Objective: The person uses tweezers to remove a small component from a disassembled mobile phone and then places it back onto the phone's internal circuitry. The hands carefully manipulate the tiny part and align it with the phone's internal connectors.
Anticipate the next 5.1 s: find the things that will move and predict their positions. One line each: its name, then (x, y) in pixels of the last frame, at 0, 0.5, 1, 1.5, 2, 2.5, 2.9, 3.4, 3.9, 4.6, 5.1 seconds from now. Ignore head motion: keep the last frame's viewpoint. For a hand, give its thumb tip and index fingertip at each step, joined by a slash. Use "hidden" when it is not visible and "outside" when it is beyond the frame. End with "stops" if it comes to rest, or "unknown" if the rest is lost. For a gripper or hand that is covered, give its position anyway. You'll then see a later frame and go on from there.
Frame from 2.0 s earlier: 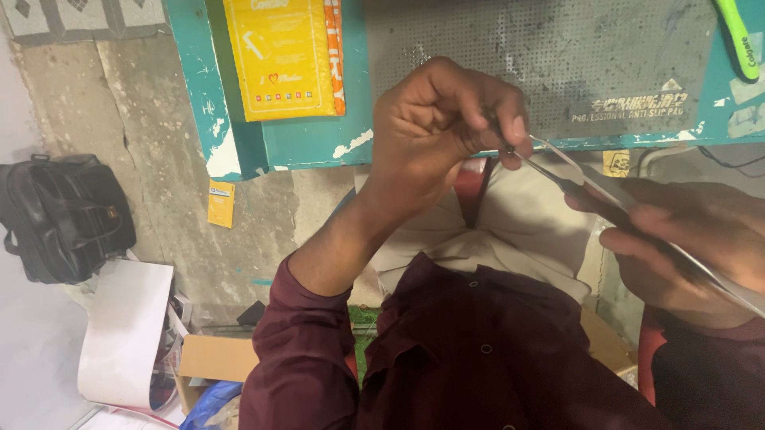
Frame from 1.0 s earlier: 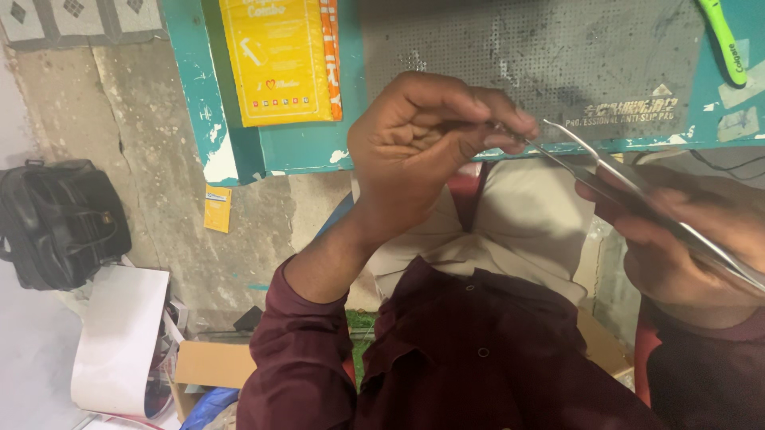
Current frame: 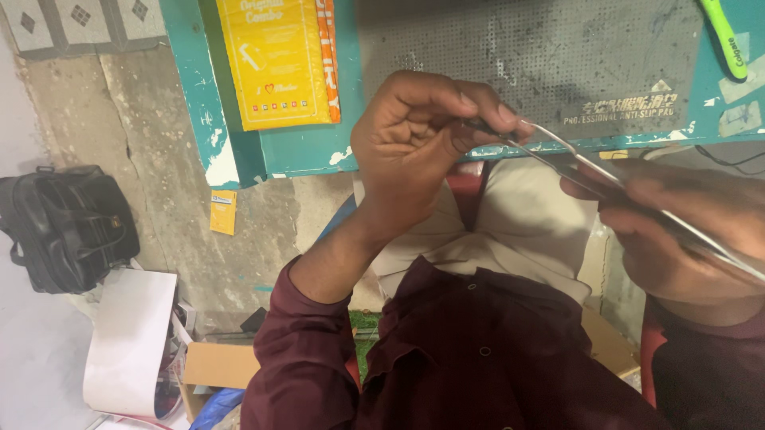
small black circuit board: (490, 130) (483, 129) (483, 138) (486, 135) (489, 137) (480, 139) (485, 126) (478, 121) (474, 86) (465, 76) (450, 79)
metal tweezers: (639, 208) (636, 200) (626, 220) (631, 205) (647, 173) (605, 246) (634, 201) (639, 168) (646, 130) (514, 54) (514, 54)
green and black toothbrush: (724, 36) (724, 36) (724, 36) (724, 36) (724, 36) (724, 36) (724, 36) (724, 36) (724, 36) (615, 68) (548, 87)
left hand: (471, 119)/(461, 112) (467, 126)/(450, 119) (462, 124)/(448, 125) (461, 121)/(451, 125) (477, 136)/(460, 119) (464, 135)/(446, 126) (472, 131)/(456, 107) (468, 129)/(455, 108) (469, 112)/(458, 67) (462, 92)/(464, 46) (448, 95)/(454, 51)
right hand: (634, 203)/(600, 177) (603, 219)/(607, 179) (627, 220)/(587, 206) (614, 223)/(630, 182) (634, 180)/(624, 155) (577, 231)/(573, 253) (613, 218)/(634, 184) (637, 171)/(631, 148) (670, 154)/(684, 124) outside (587, 105)/(578, 80)

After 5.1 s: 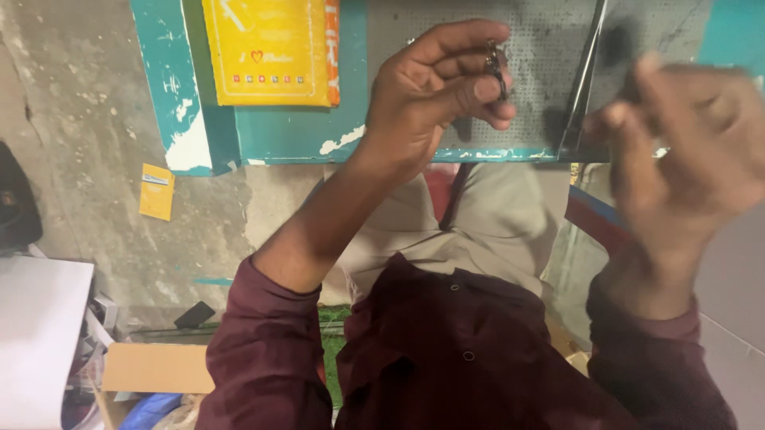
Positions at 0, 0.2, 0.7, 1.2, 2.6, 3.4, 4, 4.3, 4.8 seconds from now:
small black circuit board: (496, 69) (506, 81) (512, 102) (506, 83) (517, 96) (511, 95) (503, 91) (478, 68) (477, 67)
green and black toothbrush: (592, 92) (569, 97) (527, 115) (532, 131) (732, 18) (727, 4) (654, 69) (641, 114) (537, 103)
left hand: (494, 87)/(501, 37) (498, 98)/(511, 59) (505, 106)/(511, 93) (502, 81)/(504, 62) (512, 126)/(522, 68) (509, 97)/(516, 70) (495, 85)/(503, 63) (464, 52)/(489, 42) (434, 33)/(464, 46)
right hand: (632, 117)/(636, 91) (581, 125)/(572, 112) (550, 118)/(536, 96) (558, 130)/(549, 104) (542, 98)/(536, 98) (542, 120)/(531, 118) (627, 80)/(601, 66) (603, 115)/(584, 103) (567, 120)/(551, 105)

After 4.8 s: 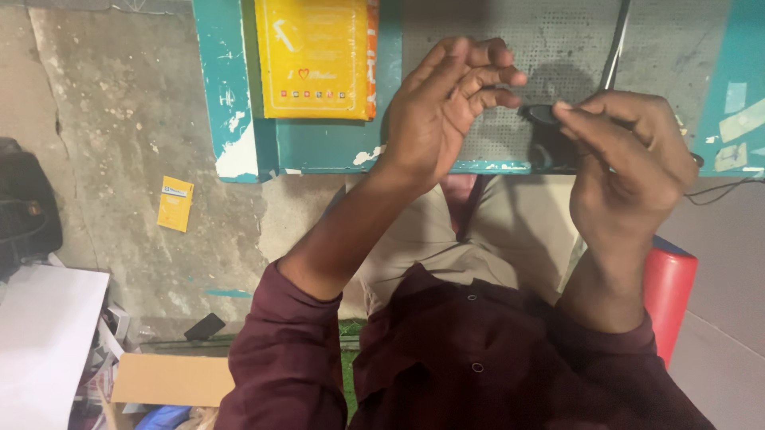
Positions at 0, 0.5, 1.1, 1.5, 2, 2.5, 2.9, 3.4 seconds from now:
small black circuit board: (493, 81) (492, 80) (520, 92) (520, 88) (520, 90) (516, 89) (519, 91) (522, 94)
green and black toothbrush: (547, 115) (603, 95) (584, 129) (597, 168) (629, 120) (691, 52) (713, 25) hidden
left hand: (455, 49)/(481, 61) (476, 57)/(499, 45) (499, 78)/(514, 76) (511, 89)/(528, 58) (506, 85)/(523, 58) (512, 86)/(529, 68) (508, 81)/(528, 58) (519, 120)/(530, 63)
right hand: (577, 129)/(564, 114) (585, 121)/(599, 80) (529, 111)/(541, 99) (534, 136)/(533, 115) (548, 141)/(576, 85) (533, 120)/(543, 96) (526, 84)/(548, 74) (532, 76)/(549, 61)

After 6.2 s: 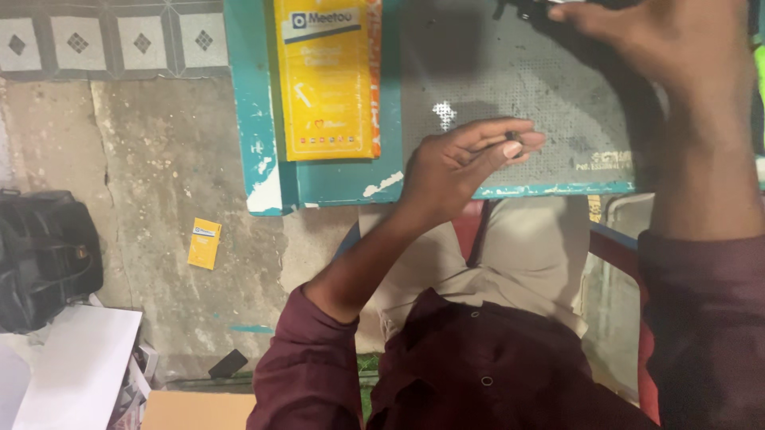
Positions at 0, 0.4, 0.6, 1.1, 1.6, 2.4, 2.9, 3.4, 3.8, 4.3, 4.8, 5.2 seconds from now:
small black circuit board: (514, 140) hidden hidden hidden (611, 98) (601, 89) (571, 91) (573, 90) (573, 116) (585, 111) (598, 106) (580, 105)
disassembled phone frame: (538, 7) (535, 111) (525, 115) (513, 114) stops
left hand: (511, 149)/(529, 124) (513, 157)/(523, 128) (515, 150)/(530, 132) (587, 150)/(605, 104) (549, 143)/(549, 101) (534, 156)/(519, 107) (530, 161)/(512, 114) (531, 159)/(513, 113) (529, 154)/(514, 111) (530, 157)/(514, 112) (535, 162)/(519, 113) (535, 162)/(517, 114)
right hand: (561, 11)/outside (579, 152)/(670, 48) (571, 153)/(647, 52) (587, 148)/(602, 102) (607, 108)/(618, 101) (577, 111)/(625, 19) (552, 124)/(594, 29) (547, 112)/(567, 37) (558, 126)/(566, 93) (629, 131)/(620, 117) (594, 128)/(607, 82) (557, 119)/(576, 74)

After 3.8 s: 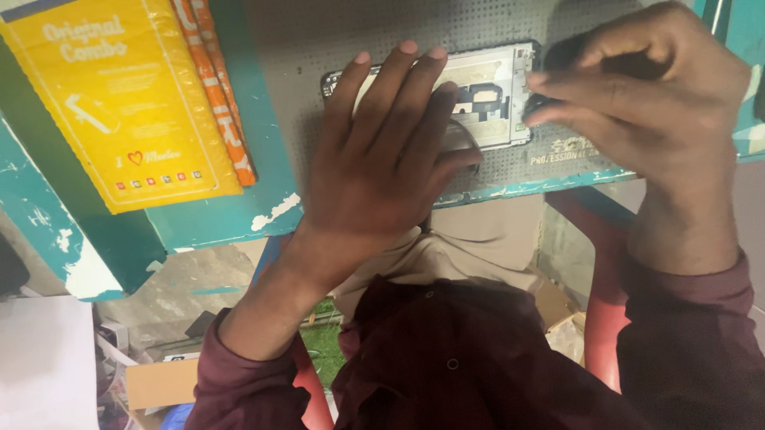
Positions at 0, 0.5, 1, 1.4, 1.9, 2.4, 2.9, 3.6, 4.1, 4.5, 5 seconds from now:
small black circuit board: (534, 103) (559, 86) (583, 70) (545, 88) (527, 79) (530, 84) (526, 87) (533, 85) (541, 86) (534, 79) (535, 80)
left hand: (469, 157)/(440, 95) (469, 161)/(440, 97) (477, 167)/(448, 98) (477, 169)/(445, 100) (477, 166)/(445, 100) (474, 167)/(447, 97) (472, 170)/(446, 98) (472, 169)/(447, 100) (473, 169)/(451, 100) (474, 169)/(449, 100) (484, 173)/(451, 102)
right hand: (513, 113)/(525, 63) (637, 84)/(625, 65) (574, 102)/(602, 32) (510, 106)/(541, 33) (515, 105)/(534, 47) (525, 106)/(530, 49) (506, 116)/(525, 47) (528, 119)/(541, 96) (518, 103)/(532, 98) (521, 98)/(532, 104) (536, 103)/(545, 114)

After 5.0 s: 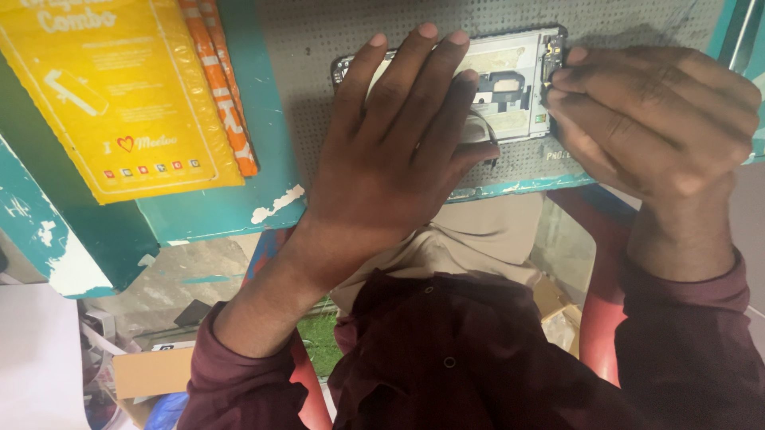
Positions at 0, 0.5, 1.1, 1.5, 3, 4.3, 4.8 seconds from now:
left hand: (496, 160)/(464, 85) (493, 159)/(462, 91) (491, 161)/(460, 90) (490, 162)/(459, 89) (478, 158)/(456, 86) (466, 123)/(456, 76) (467, 126)/(457, 78)
right hand: (553, 87)/(562, 99) (548, 89)/(556, 99) (531, 104)/(548, 106) (540, 100)/(563, 102) (534, 112)/(561, 70) (531, 102)/(545, 96) (529, 108)/(544, 111)

